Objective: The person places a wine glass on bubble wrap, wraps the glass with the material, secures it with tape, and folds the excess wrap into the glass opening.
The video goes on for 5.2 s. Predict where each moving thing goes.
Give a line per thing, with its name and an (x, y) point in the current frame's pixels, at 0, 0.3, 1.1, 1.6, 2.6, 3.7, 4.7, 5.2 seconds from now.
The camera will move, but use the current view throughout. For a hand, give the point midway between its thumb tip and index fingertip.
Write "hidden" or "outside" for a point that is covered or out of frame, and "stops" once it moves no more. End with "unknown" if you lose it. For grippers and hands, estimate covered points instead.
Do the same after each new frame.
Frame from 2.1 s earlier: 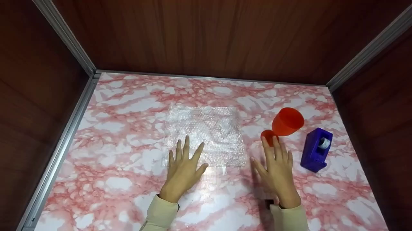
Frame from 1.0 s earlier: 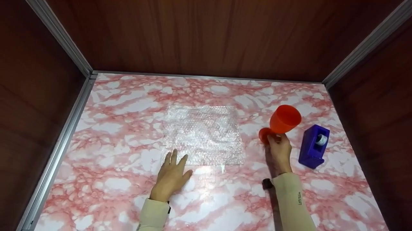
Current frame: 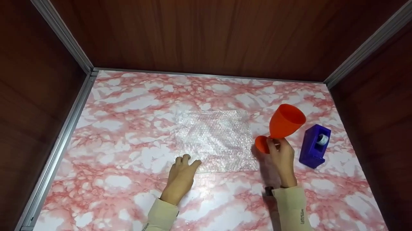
orange plastic wine glass: (281, 127) (277, 130) (261, 137) (248, 136) (207, 141) stops
clear bubble wrap sheet: (215, 141) (220, 144) (233, 151) stops
left hand: (199, 165) (203, 167) (218, 176) (211, 169) (188, 155) (205, 134) (208, 134) (209, 134)
right hand: (273, 138) (269, 142) (254, 152) (242, 152) (208, 158) (207, 158) (214, 143) (215, 142)

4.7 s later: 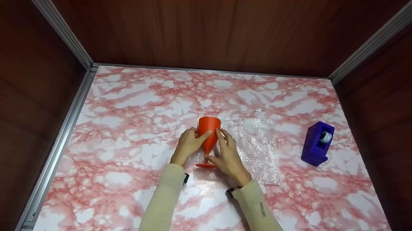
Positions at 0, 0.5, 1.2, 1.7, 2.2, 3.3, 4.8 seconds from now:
right hand: (215, 140) (215, 139) (216, 140) (215, 141) (218, 139) (220, 140) (224, 137)

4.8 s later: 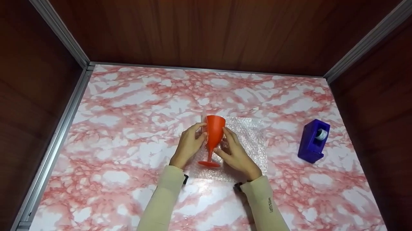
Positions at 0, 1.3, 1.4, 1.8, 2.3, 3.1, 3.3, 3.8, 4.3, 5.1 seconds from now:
left hand: (210, 126) (213, 126) (214, 126) (216, 126) (219, 127) (217, 126) (215, 126) (214, 126) stops

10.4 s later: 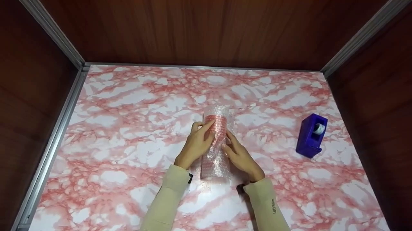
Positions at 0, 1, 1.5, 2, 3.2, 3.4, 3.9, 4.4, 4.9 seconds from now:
orange plastic wine glass: (215, 136) (214, 136) (215, 135) (219, 136) (221, 137) (221, 137) (222, 138) (222, 140) (222, 143)
clear bubble wrap sheet: (217, 142) (215, 142) (215, 141) (218, 141) (220, 142) (220, 142) (223, 144) (223, 146) (224, 148)
left hand: (218, 124) (216, 123) (215, 125) (221, 127) (228, 129) (228, 129) (225, 130) (219, 133) (219, 139)
right hand: (227, 134) (225, 137) (227, 135) (229, 133) (235, 134) (236, 134) (241, 133) (238, 136) (230, 142)

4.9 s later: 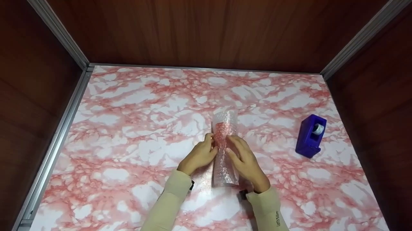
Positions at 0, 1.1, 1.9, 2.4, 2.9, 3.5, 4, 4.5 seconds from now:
left hand: (219, 138) (229, 130) stops
right hand: (230, 141) (229, 139) (240, 139) (290, 133) (323, 140) (319, 141) (322, 142) (321, 149)

